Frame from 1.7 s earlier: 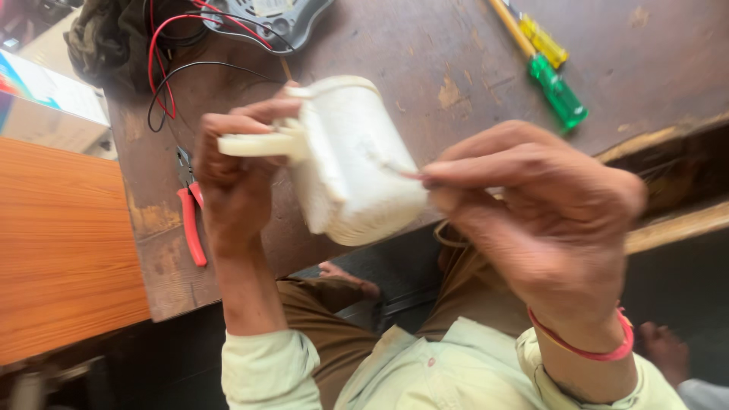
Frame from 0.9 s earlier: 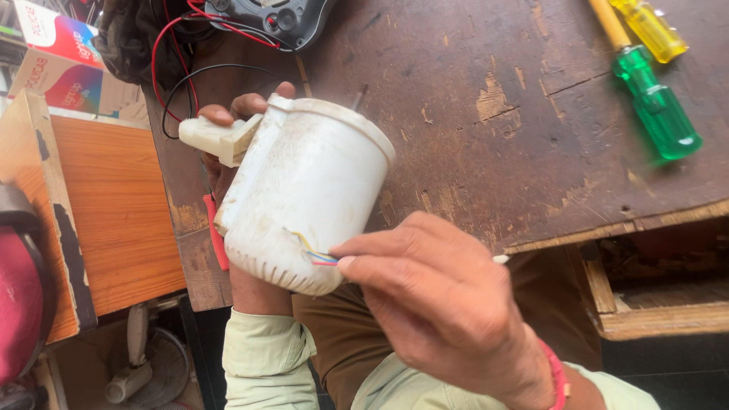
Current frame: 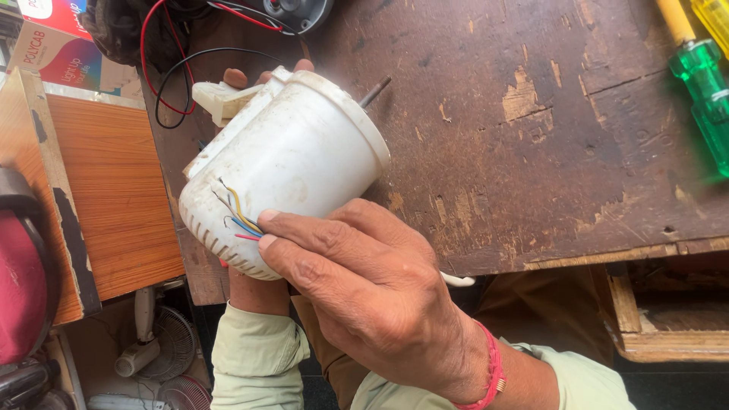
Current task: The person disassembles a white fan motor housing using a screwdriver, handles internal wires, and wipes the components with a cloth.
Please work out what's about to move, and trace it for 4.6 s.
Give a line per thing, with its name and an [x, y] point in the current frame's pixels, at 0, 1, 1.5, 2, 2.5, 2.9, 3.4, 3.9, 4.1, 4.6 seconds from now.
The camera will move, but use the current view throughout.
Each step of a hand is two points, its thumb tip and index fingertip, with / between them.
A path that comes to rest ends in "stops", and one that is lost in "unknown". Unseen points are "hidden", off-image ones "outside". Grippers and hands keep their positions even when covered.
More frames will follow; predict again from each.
white fan motor housing: [287, 169] [302, 175] [316, 204] [340, 206] [328, 169] [305, 115] [275, 113] [283, 124] stops
white cable with colored wires: [456, 280] [357, 367] [332, 358] [337, 319] [348, 318] [384, 248] [294, 292] [259, 296] [281, 314] [328, 299]
left hand: [226, 136]/[242, 94] [203, 126]/[222, 64] [202, 145]/[214, 95] [215, 154]/[217, 118] [201, 146]/[195, 108] [211, 140]/[175, 96] [233, 168]/[171, 117] [211, 214]/[173, 179] [213, 298]/[131, 315] [256, 295]/[218, 294]
right hand: [296, 274]/[269, 234] [276, 164]/[219, 155] [228, 188]/[218, 172] [252, 195]/[240, 169] [296, 76]/[259, 92] unknown

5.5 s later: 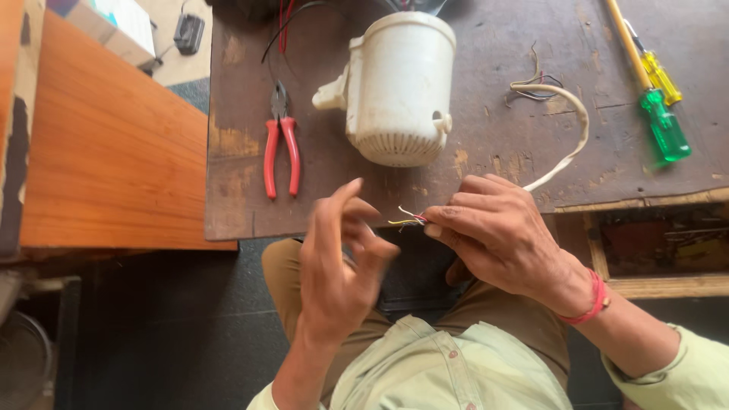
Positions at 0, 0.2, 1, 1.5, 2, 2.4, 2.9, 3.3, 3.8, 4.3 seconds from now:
white cable with colored wires: [566, 161] [542, 161] [549, 183] [532, 173] [542, 172] [535, 173] [509, 180] [511, 209] [511, 214] [513, 203]
left hand: [381, 228]/[385, 204] [412, 239]/[421, 220] [419, 241]/[413, 228] [404, 259]/[386, 226] [393, 241]/[404, 236] [404, 252]/[404, 240] [398, 272]/[399, 253] [401, 258]/[404, 284] [401, 268]/[392, 273] [407, 277]/[410, 274]
right hand: [429, 232]/[420, 211] [429, 236]/[423, 220] [442, 263]/[431, 246] [440, 238]/[439, 238] [432, 262]/[407, 245] [428, 253]/[412, 240] [425, 264]/[413, 254] [421, 280]/[393, 269] [417, 279]/[404, 273] [413, 281]/[407, 271]

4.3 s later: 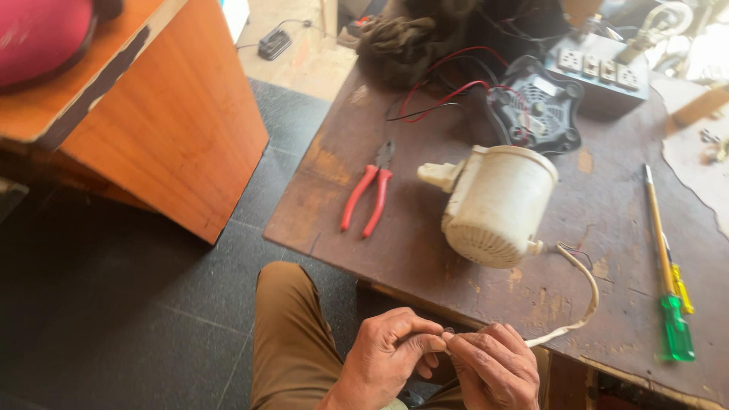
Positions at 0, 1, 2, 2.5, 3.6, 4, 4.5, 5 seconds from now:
white fan motor housing: [499, 205] [515, 207] [583, 241] [578, 237] [539, 220] [518, 196] [529, 201] [531, 200]
white cable with colored wires: [575, 325] [629, 301] [708, 255] [714, 274] [664, 272] [715, 242] [680, 229] [652, 235]
left hand: [440, 342]/[442, 341] [455, 154]/[439, 135] [597, 199]/[596, 153] [575, 216]/[603, 172] [550, 207]/[571, 158] [513, 180]/[501, 144] [519, 182]/[499, 144] [526, 176]/[508, 137]
right hand: [444, 348]/[449, 336] [541, 236]/[539, 231] [639, 250]/[652, 252] [658, 245]/[660, 249] [583, 220]/[593, 218] [573, 194]/[570, 197] [543, 182]/[544, 177] [539, 169]/[535, 155]

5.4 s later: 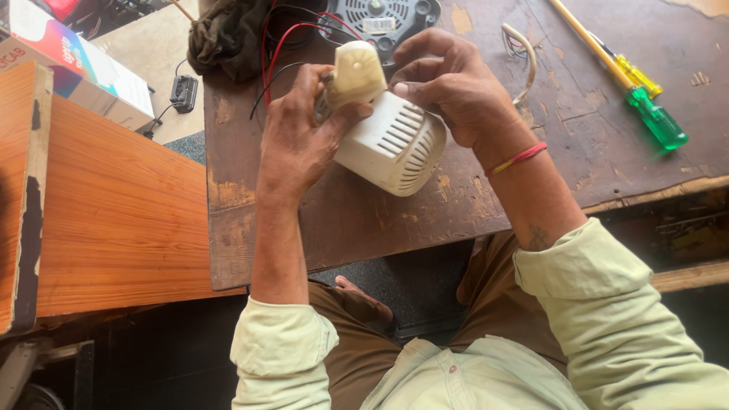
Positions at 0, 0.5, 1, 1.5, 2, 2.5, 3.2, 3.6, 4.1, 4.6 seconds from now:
white fan motor housing: [382, 134] [379, 140] [380, 144] [378, 144] [374, 147] [372, 151] [377, 140] [371, 164] [383, 158] [361, 161]
white cable with colored wires: [525, 89] [513, 92] [509, 80] [523, 94] [512, 80] [509, 91] [557, 102] [551, 103] [463, 137] [363, 85]
left hand: [374, 107]/[340, 75] [379, 114]/[343, 80] [375, 113]/[340, 81] [376, 121]/[340, 88] [344, 94]/[341, 87] [339, 101]/[341, 94] [340, 94]/[337, 79] [365, 172]/[309, 102] [391, 149]/[324, 128] [395, 156]/[318, 140]
right hand: [397, 89]/[393, 59] [391, 85]/[386, 50] [409, 101]/[396, 72] [398, 93]/[398, 46] [411, 106]/[399, 92] [397, 99]/[388, 81] [463, 121]/[447, 121] [464, 124]/[448, 114] [446, 134]/[441, 122] [356, 124]/[357, 96]

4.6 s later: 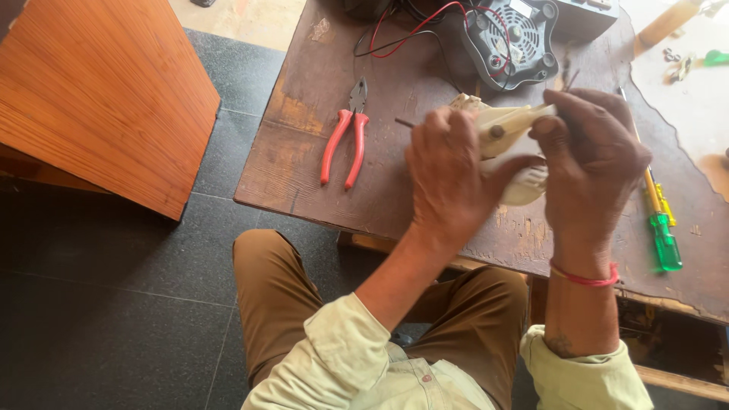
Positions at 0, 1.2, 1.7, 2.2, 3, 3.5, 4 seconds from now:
white fan motor housing: [507, 148] [525, 131] [545, 134] [534, 134] [535, 132] [519, 123] [494, 150]
white cable with colored wires: [572, 82] [619, 172] [640, 168] [671, 165] [602, 212] outside outside
left hand: [540, 160]/[472, 108] [547, 83]/[541, 79] [514, 165]/[542, 125] [494, 185]/[525, 114] [501, 173]/[526, 104] [492, 159]/[526, 80] [493, 157]/[536, 90]
right hand: [536, 113]/[552, 89] [543, 96]/[557, 76] [553, 142]/[575, 121] [579, 171]/[603, 147] [623, 226]/[631, 210] [564, 177]/[552, 171] [547, 159]/[527, 156]

